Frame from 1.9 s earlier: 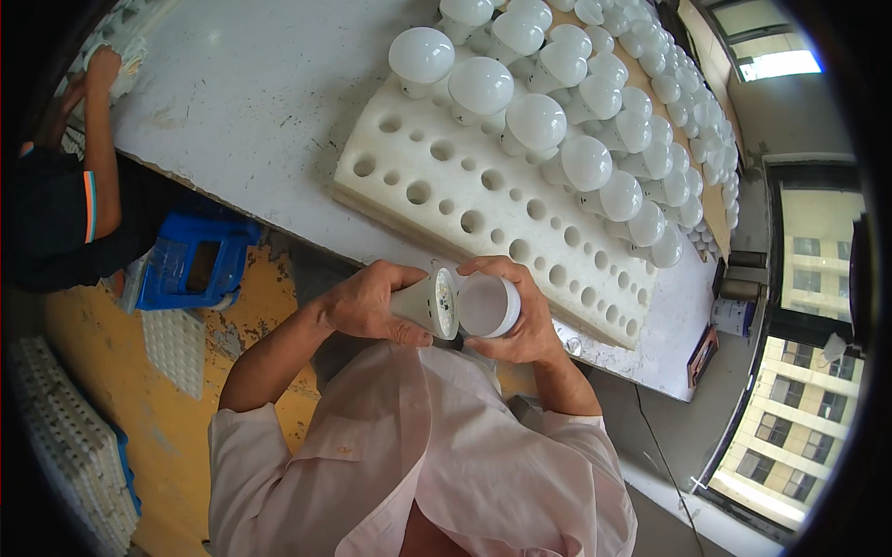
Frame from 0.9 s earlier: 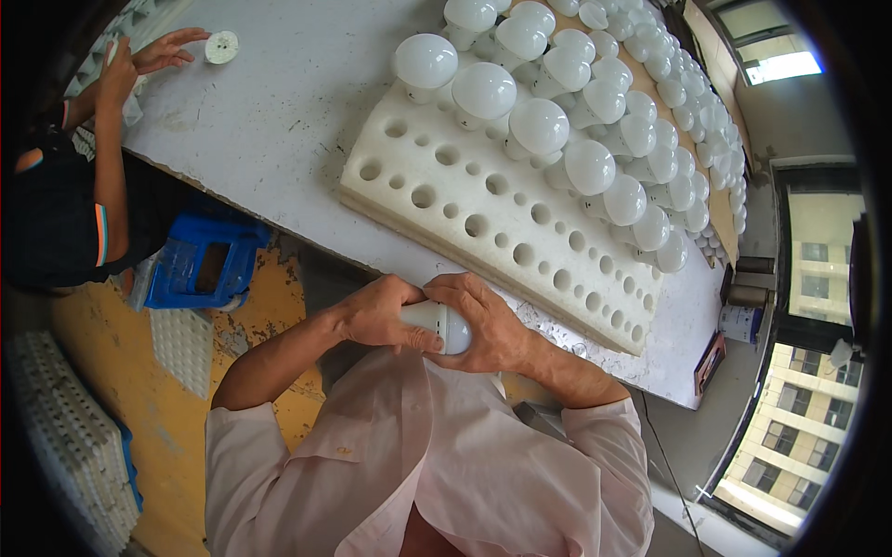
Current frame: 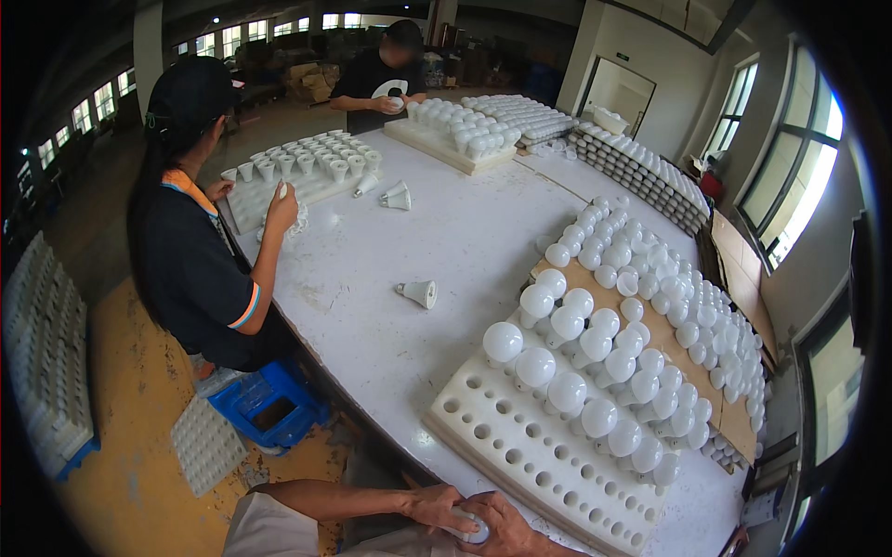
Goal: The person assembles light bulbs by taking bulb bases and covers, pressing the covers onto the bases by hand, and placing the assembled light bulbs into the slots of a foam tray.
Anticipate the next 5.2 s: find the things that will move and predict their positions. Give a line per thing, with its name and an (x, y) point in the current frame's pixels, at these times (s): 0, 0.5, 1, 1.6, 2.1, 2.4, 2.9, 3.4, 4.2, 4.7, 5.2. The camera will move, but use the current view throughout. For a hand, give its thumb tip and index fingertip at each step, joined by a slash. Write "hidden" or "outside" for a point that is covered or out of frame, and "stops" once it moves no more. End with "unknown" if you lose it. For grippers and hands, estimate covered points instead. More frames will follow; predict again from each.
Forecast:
white LED bulb base: (460, 521) (461, 525) (493, 527) (537, 526) (586, 516) (612, 509) (648, 497) (648, 497) hidden hidden hidden
white dome bulb cover: (475, 529) (474, 531) (467, 548) (541, 534) (676, 487) stops
left hand: (475, 530)/(460, 526) (477, 529)/(461, 526) (462, 549)/(457, 535) (507, 524)/(507, 524) (452, 529)/(453, 520) (404, 530)/(406, 521) (409, 556)/(406, 548) outside (422, 547)/(423, 539) (418, 546)/(422, 539) (415, 542)/(422, 536)
right hand: (457, 540)/(463, 507) (455, 536)/(459, 508) (449, 549)/(454, 527) (523, 541)/(571, 515) (666, 492)/(693, 472) (654, 517)/(668, 509) outside/(451, 546) (432, 556)/(431, 542) (433, 546)/(428, 536) stops

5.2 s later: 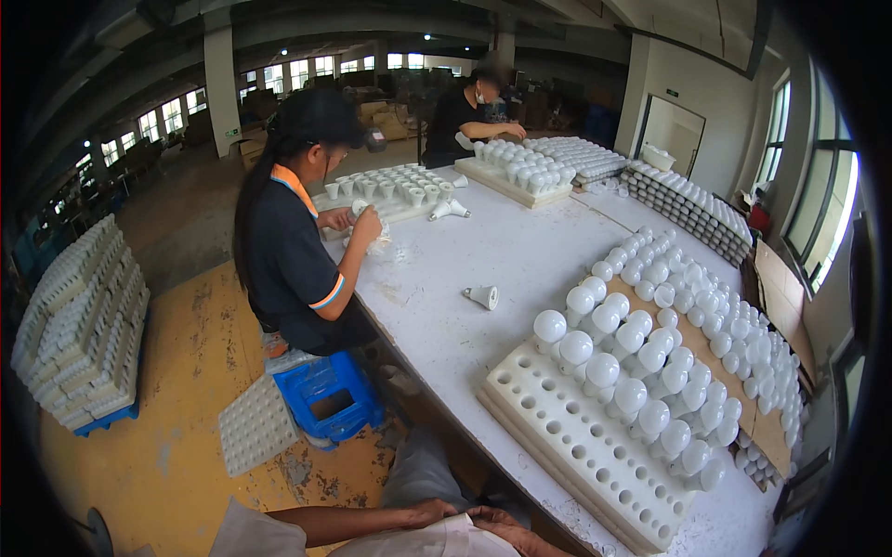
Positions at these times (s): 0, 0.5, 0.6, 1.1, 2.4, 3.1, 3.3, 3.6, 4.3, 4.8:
white LED bulb base: (482, 297) (482, 297) (482, 297) (482, 297) (489, 319) (461, 330) (499, 362) (523, 410) (469, 403) (477, 401)
white dome bulb cover: hidden hidden hidden hidden (673, 346) (702, 345) (612, 372) (553, 423) (500, 427) (488, 440)
left hand: (450, 524)/(456, 522) (450, 522)/(457, 521) (451, 522)/(457, 521) (453, 526)/(454, 522) (483, 339)/(475, 317) (477, 352)/(473, 342) (521, 400)/(520, 365) (539, 450)/(543, 393) (488, 431)/(486, 413) (488, 425)/(482, 411)
right hand: (468, 523)/(464, 518) (471, 519)/(466, 516) (471, 518)/(466, 514) (474, 521)/(471, 518) (670, 353)/(672, 338) (714, 337)/(710, 337) (629, 362)/(623, 352) (564, 415)/(563, 408) (520, 426)/(520, 412) (510, 473)/(529, 448)

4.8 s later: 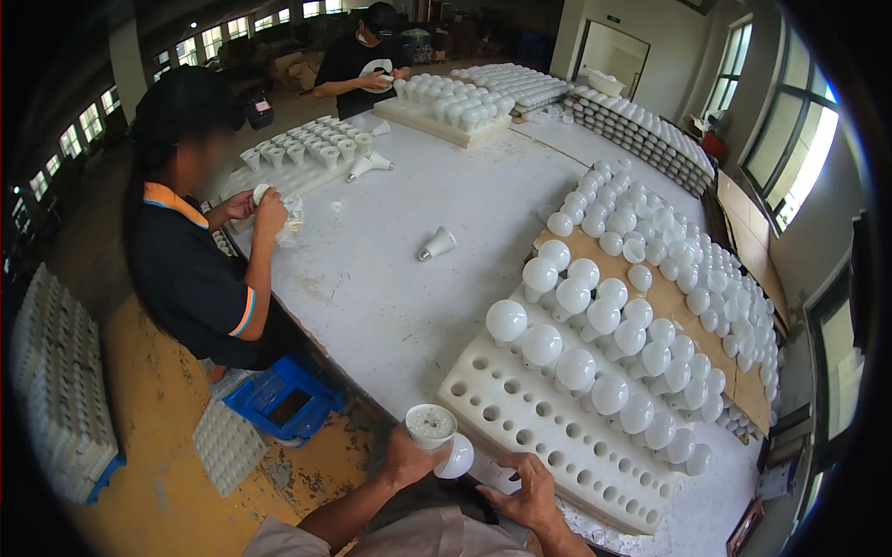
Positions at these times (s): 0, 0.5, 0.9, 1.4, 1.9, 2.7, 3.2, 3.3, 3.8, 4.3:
white LED bulb base: (431, 426) (458, 441) (471, 476) (462, 483) (459, 487) (469, 486) (468, 487) (468, 487) (463, 500) (514, 500)
white dome bulb cover: (453, 457) (524, 453) (524, 474) (499, 482) (486, 490) (497, 492) (498, 489) (497, 490) (493, 501) (566, 495)
left hand: (449, 442)/(440, 424) (480, 468)/(477, 444) (471, 505)/(483, 469) (462, 509)/(466, 476) (465, 511)/(458, 484) (485, 502)/(470, 482) (483, 505)/(468, 483) (484, 504)/(474, 480) (480, 510)/(468, 492) (508, 489)/(502, 488)
right hand: (484, 488)/(499, 462) (502, 480)/(531, 423) (506, 503)/(523, 445) (482, 511)/(492, 455) (472, 513)/(481, 460) (476, 500)/(481, 471) (477, 495)/(484, 470) (476, 498)/(483, 471) (472, 504)/(473, 481) (535, 506)/(582, 477)

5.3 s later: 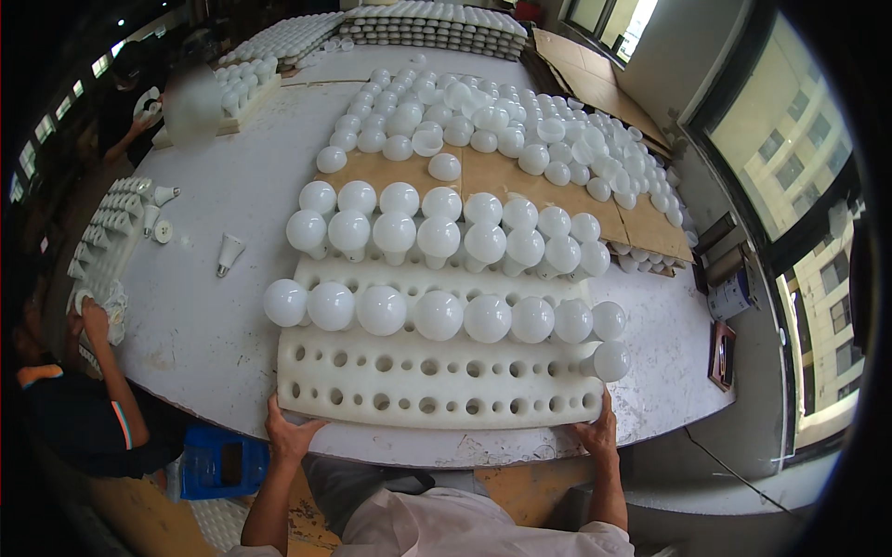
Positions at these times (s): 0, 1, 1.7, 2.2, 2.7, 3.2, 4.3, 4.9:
white LED bulb base: hidden (192, 290) (192, 290) (192, 290) (210, 329) (251, 500) (269, 478) (302, 485)
white dome bulb cover: hidden hidden hidden (447, 166) (517, 163) (411, 471) (364, 447) (365, 467)
left hand: (327, 419)/(283, 390) (319, 426)/(283, 400) (319, 434)/(288, 388) (206, 317)/(201, 288) (240, 341)/(226, 326) (309, 482)/(307, 459) (343, 493)/(339, 457) (360, 478)/(354, 466)
right hand: (565, 422)/(599, 381) (608, 245)/(598, 247) (581, 180)/(580, 175) (450, 180)/(443, 151) (528, 168)/(527, 132) (413, 503)/(393, 447) (366, 481)/(340, 427) (374, 483)/(340, 449)

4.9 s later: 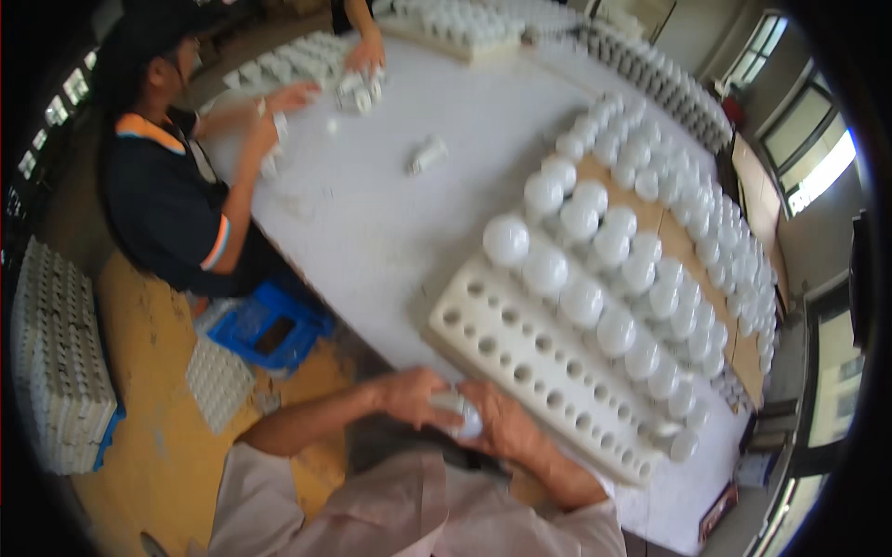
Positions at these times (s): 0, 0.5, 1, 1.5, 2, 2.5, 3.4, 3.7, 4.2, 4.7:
white LED bulb base: (446, 409) (440, 424) (446, 448) (454, 435) (461, 423) (461, 431) (460, 417) (560, 426) (651, 426) hidden
white dome bulb cover: (468, 421) (468, 429) (468, 454) (480, 463) (480, 433) (479, 440) (490, 403) (596, 433) (671, 430) (671, 430)
left hand: (457, 428)/(447, 413) (467, 425)/(457, 428) (468, 451)/(448, 449) (478, 478)/(467, 467) (475, 448)/(451, 437) (475, 452)/(440, 439) (464, 367)/(490, 422) (473, 426)/(483, 431) (446, 427)/(450, 418) (374, 245)/(374, 229)
right hand: (460, 438)/(461, 393) (464, 439)/(461, 400) (448, 452)/(451, 422) (451, 470)/(462, 457) (459, 438)/(460, 409) (459, 447)/(460, 418) (465, 436)/(503, 381) (554, 443)/(620, 421) (664, 445)/(702, 426) (677, 243)/(684, 215)

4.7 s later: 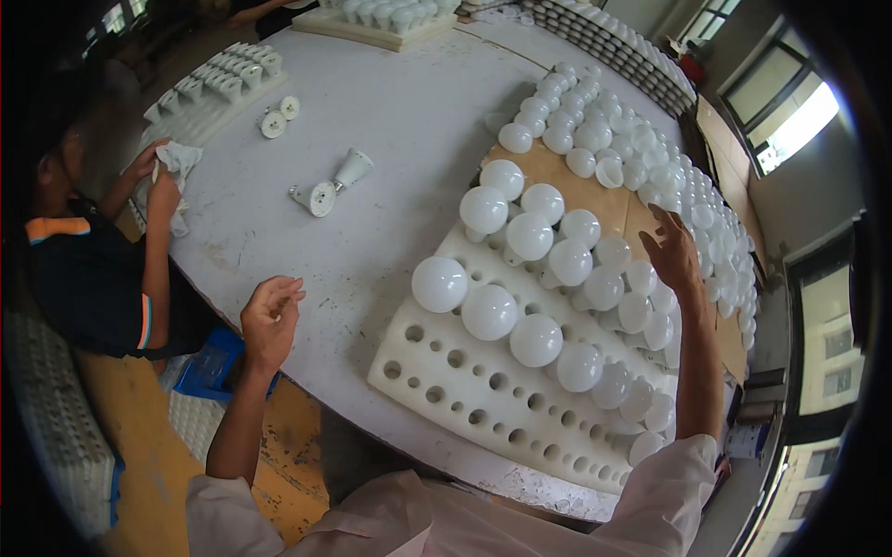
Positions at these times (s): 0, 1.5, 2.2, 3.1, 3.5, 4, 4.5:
white LED bulb base: (316, 199) (257, 475) (224, 388) (226, 420) (219, 466) (266, 512) (430, 531)
white dome bulb cover: hidden (645, 183) (436, 452) outside outside (378, 536) (471, 513)
left hand: (292, 300)/(290, 281) (292, 481)/(284, 455) (254, 437)/(262, 387) (229, 453)/(263, 430) (225, 492)/(262, 472) (275, 535)/(312, 499) (406, 551)/(416, 506)
right hand: (644, 240)/(652, 206) (656, 187)/(657, 149) (414, 483)/(444, 412) outside outside (334, 553)/(392, 495) (430, 542)/(469, 478)

